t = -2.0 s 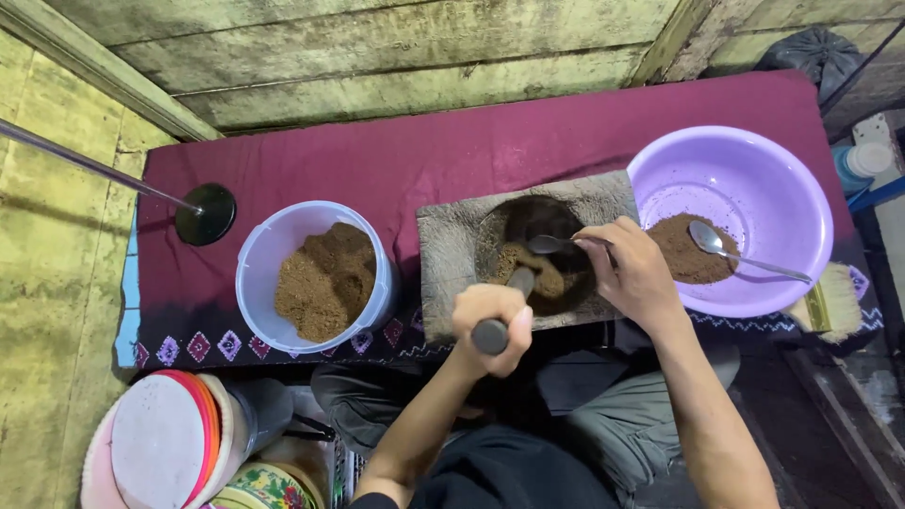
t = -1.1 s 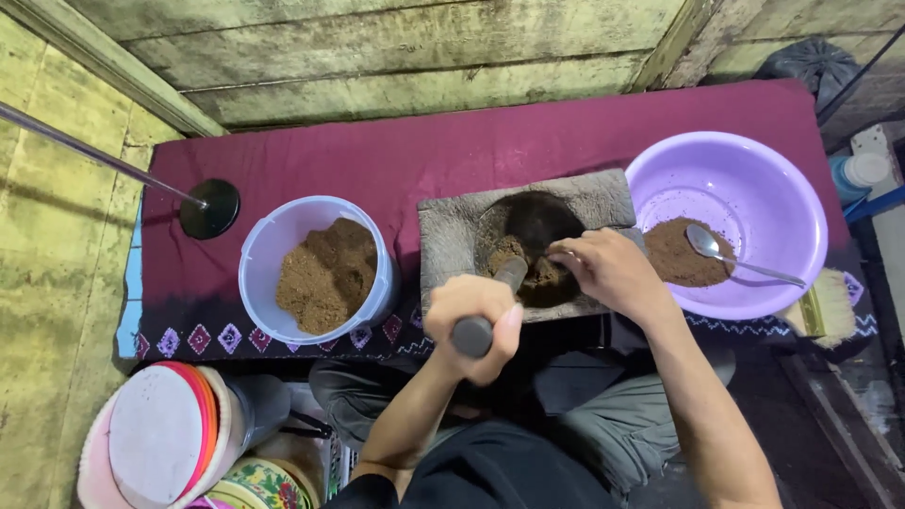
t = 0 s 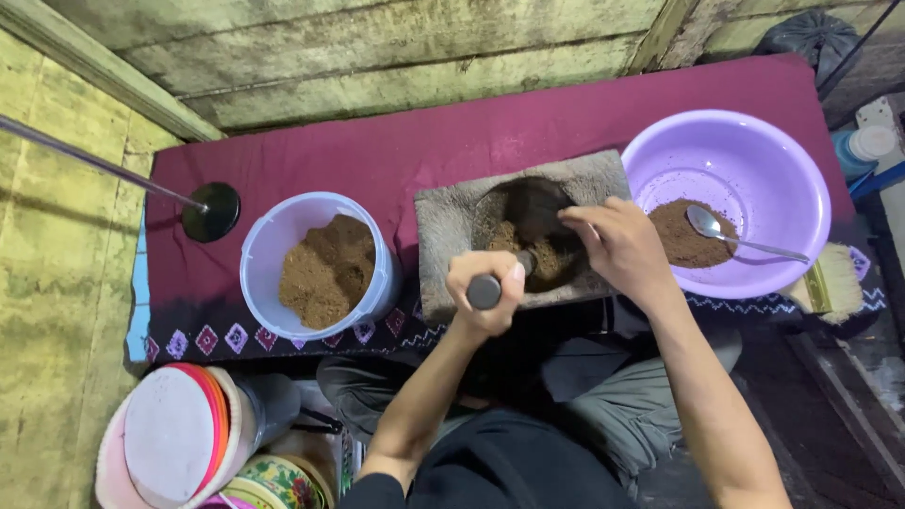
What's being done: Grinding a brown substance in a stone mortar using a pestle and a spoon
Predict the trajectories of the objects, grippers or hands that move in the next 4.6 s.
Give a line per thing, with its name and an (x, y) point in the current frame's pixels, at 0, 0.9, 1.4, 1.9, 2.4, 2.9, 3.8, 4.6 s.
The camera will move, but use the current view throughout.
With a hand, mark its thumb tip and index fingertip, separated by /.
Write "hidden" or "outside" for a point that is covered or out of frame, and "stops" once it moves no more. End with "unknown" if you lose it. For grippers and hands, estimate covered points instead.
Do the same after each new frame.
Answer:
dark gray pestle: (505, 277) (497, 295) (487, 280) (500, 284) (498, 287) (493, 283) (487, 282) (473, 275)
left hand: (523, 272)/(506, 305) (511, 320)/(489, 357) (507, 284)/(488, 315) (521, 278)/(506, 307) (518, 288)/(498, 318) (503, 296)/(495, 310) (503, 311)/(480, 341) (497, 292)/(468, 317)

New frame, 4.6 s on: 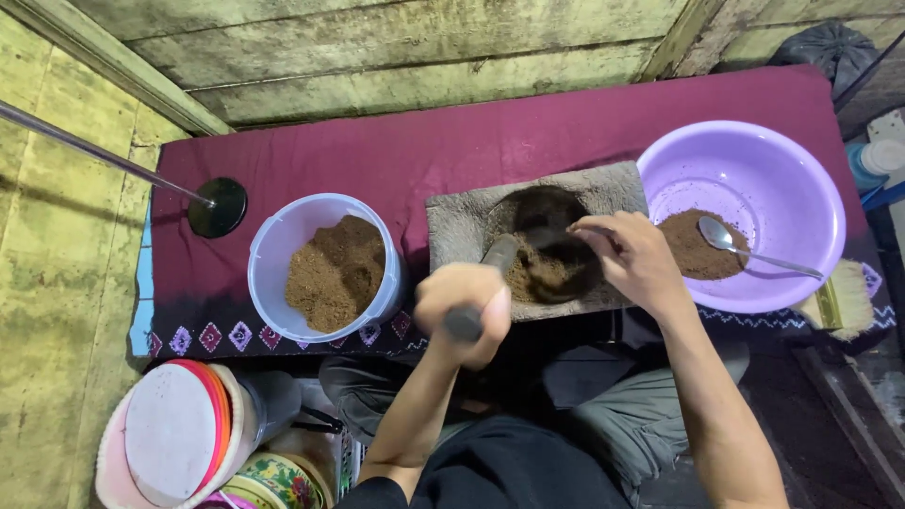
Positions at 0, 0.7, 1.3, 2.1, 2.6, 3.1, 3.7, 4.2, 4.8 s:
dark gray pestle: (484, 281) (516, 288) (509, 285) (511, 284) (519, 277) (526, 285) (510, 289) (501, 286) (492, 295)
left hand: (509, 300)/(479, 324) (536, 321)/(520, 327) (532, 302)/(515, 327) (539, 279)/(509, 310) (544, 282)/(526, 310) (557, 289)/(538, 318) (531, 287)/(513, 319) (512, 325)/(493, 344) (510, 318)/(489, 351)

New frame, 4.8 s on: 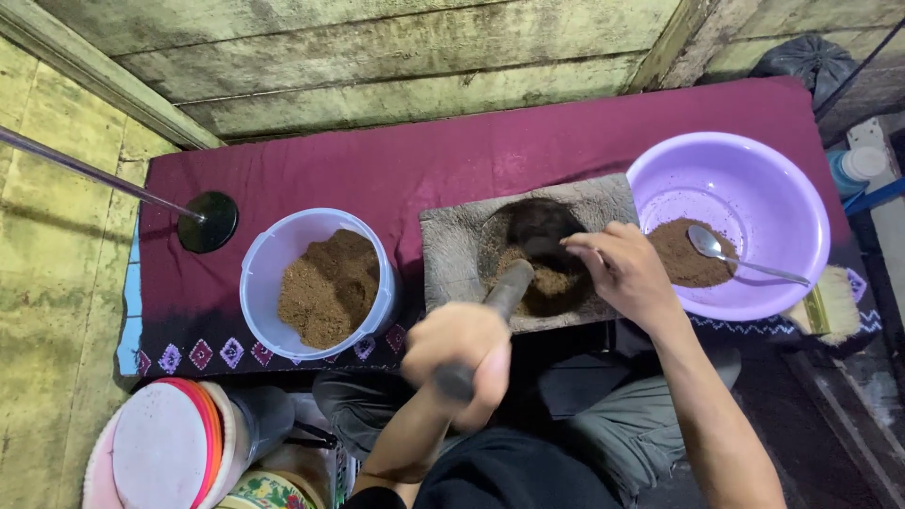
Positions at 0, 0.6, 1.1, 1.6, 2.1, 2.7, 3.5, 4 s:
left hand: (511, 339)/(491, 372) (514, 336)/(486, 354) (477, 369)/(453, 395) (511, 350)/(493, 373) (525, 333)/(505, 355) (519, 296)/(502, 328) (493, 375)/(468, 394) (518, 310)/(500, 343)

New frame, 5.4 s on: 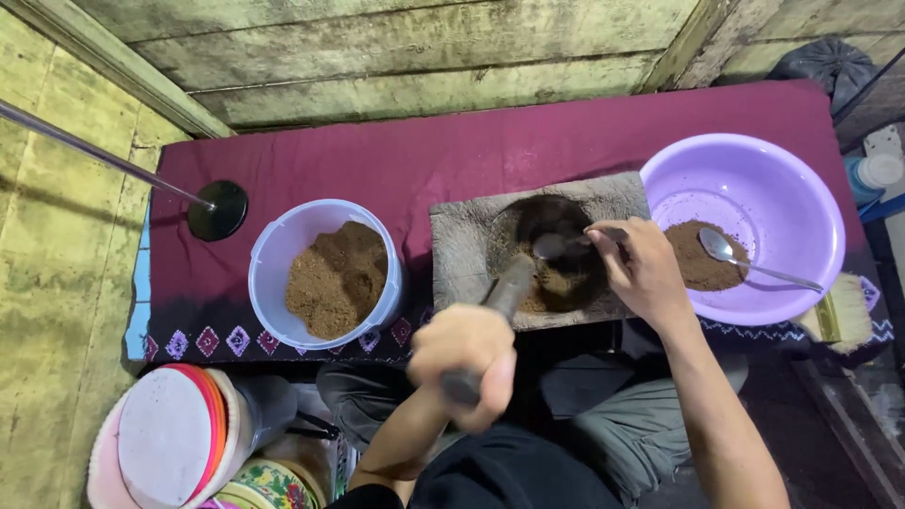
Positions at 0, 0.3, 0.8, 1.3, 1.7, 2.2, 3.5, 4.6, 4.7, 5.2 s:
dark gray pestle: (496, 312) (510, 295) (520, 301) (500, 314) (493, 329) (485, 317) (483, 310) (475, 317) (487, 307) (471, 313)
dark metal spoon: (590, 239) (591, 249) (573, 238) (576, 232) (572, 242) (586, 244) (567, 242) (574, 246) (576, 238) (575, 248)
left hand: (515, 352)/(496, 380) (535, 296)/(517, 328) (553, 308)/(531, 340) (531, 317)/(516, 349) (520, 358)/(500, 383) (510, 346)/(488, 379) (508, 329)/(490, 363) (500, 329)/(477, 365) (517, 314)/(492, 344) (481, 327)/(460, 366)
right hand: (592, 238)/(588, 234) (584, 242)/(579, 244) (573, 240)/(563, 245) (577, 237)/(570, 237) (574, 247)/(568, 237) (582, 244)/(581, 250) (574, 246)/(564, 248) (580, 241)/(573, 241) (586, 238)/(579, 238) (587, 244)/(581, 242)

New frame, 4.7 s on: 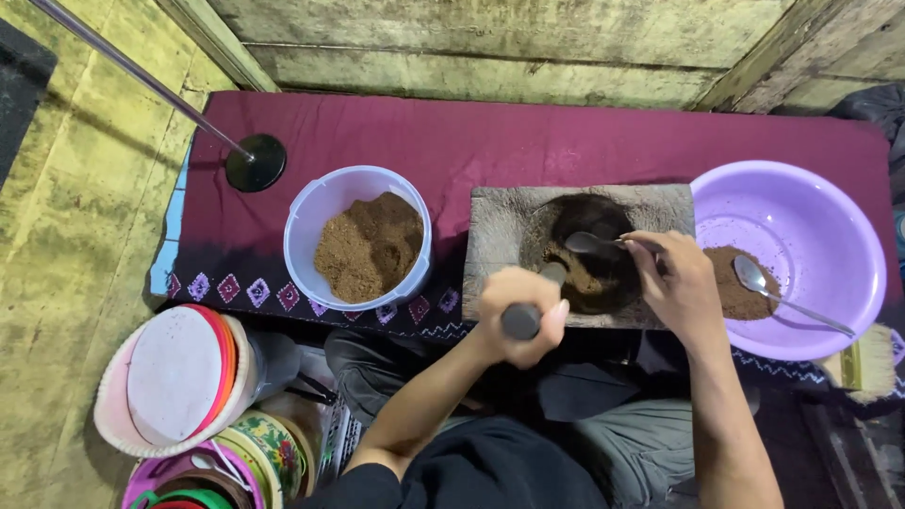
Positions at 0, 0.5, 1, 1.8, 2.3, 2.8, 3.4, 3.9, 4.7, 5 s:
dark gray pestle: (537, 294) (525, 296) (525, 261) (512, 247) (500, 256) (503, 260) (509, 259) (514, 268) (513, 266) (508, 249)
dark metal spoon: (621, 245) (617, 254) (624, 271) (578, 269) (599, 258) (609, 236) (616, 247) (607, 277) (627, 264) (599, 272)
left hand: (569, 305)/(535, 332) (535, 310)/(506, 347) (524, 254)/(511, 290) (514, 210)/(511, 251) (500, 232)/(491, 258) (502, 233)/(491, 262) (497, 228)/(493, 269) (511, 243)/(498, 284) (515, 255)/(507, 274) (526, 229)/(511, 247)
right hand: (631, 246)/(625, 244) (630, 252)/(625, 249) (621, 270)/(619, 269) (581, 269)/(581, 265) (610, 252)/(610, 251) (615, 241)/(609, 226) (625, 251)/(610, 250) (607, 277)/(597, 279) (625, 275)/(621, 262) (606, 277)/(604, 266)

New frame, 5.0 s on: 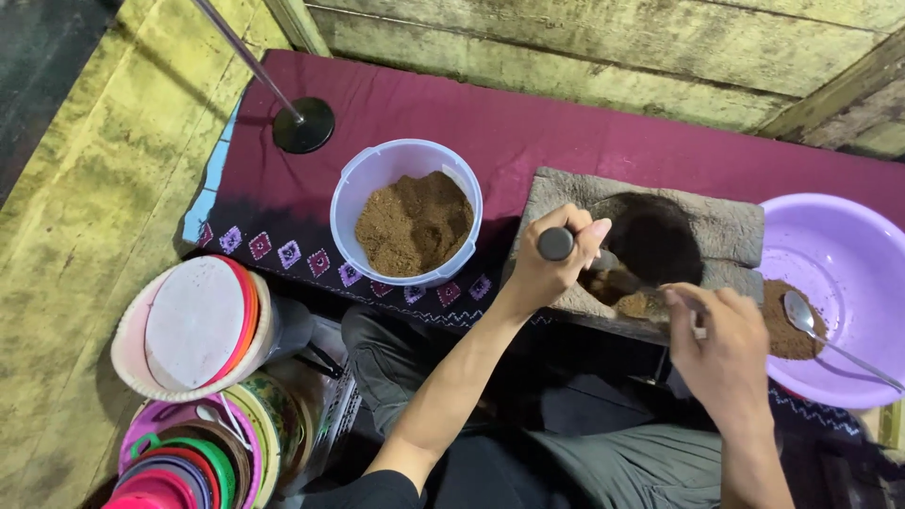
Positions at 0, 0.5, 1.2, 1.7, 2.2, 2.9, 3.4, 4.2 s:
dark gray pestle: (578, 253) (576, 254) (577, 261) (597, 282) (612, 301) (595, 317) (598, 312) (609, 286)
dark metal spoon: (663, 291) (668, 283) (668, 274) (681, 271) (691, 275) (681, 266) (672, 269) (691, 264)
left hand: (602, 235)/(582, 252) (608, 233)/(589, 248) (589, 236)/(575, 261) (613, 280)/(573, 324) (633, 324)/(590, 359) (618, 326)/(581, 357) (611, 325)/(577, 354) (631, 269)/(600, 306)
right hand: (671, 297)/(670, 285) (671, 293)/(670, 280) (678, 269)/(671, 274) (692, 265)/(672, 270) (687, 270)/(676, 271) (677, 264)/(669, 264) (679, 270)/(670, 276) (687, 255)/(679, 258)

